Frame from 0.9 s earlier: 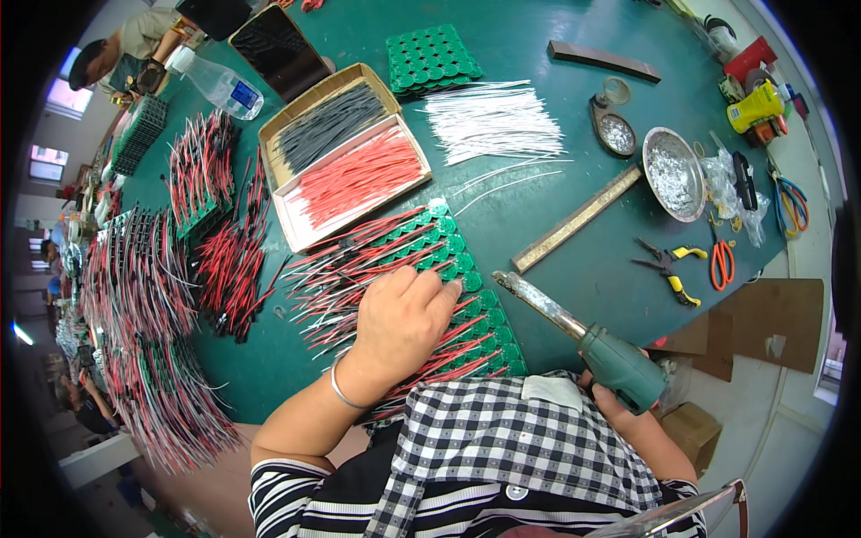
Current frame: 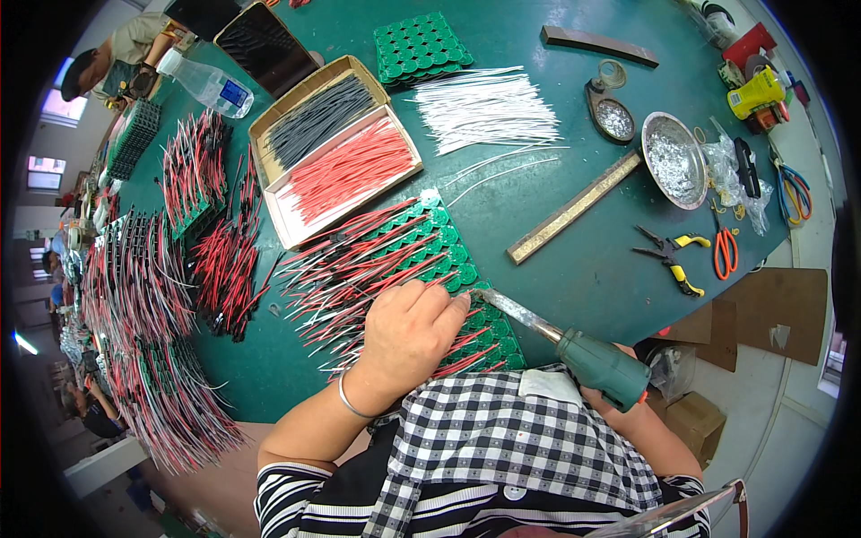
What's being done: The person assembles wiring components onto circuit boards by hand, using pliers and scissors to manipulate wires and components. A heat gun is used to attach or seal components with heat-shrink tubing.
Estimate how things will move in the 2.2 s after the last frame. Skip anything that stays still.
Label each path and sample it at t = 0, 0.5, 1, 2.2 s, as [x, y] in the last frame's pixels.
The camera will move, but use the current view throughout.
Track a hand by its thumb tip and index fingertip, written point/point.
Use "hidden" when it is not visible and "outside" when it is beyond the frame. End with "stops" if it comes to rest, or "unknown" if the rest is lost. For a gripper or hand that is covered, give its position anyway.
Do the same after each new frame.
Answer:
green-handled soldering iron: [573, 347] [595, 350] [583, 363] [593, 374]
left hand: [456, 315]/[461, 301] [454, 311]/[461, 300] [462, 328]/[472, 315] [469, 345]/[476, 334]
right hand: [577, 383]/[576, 362] [586, 389]/[586, 366] [583, 401]/[583, 379] [588, 411]/[592, 390]

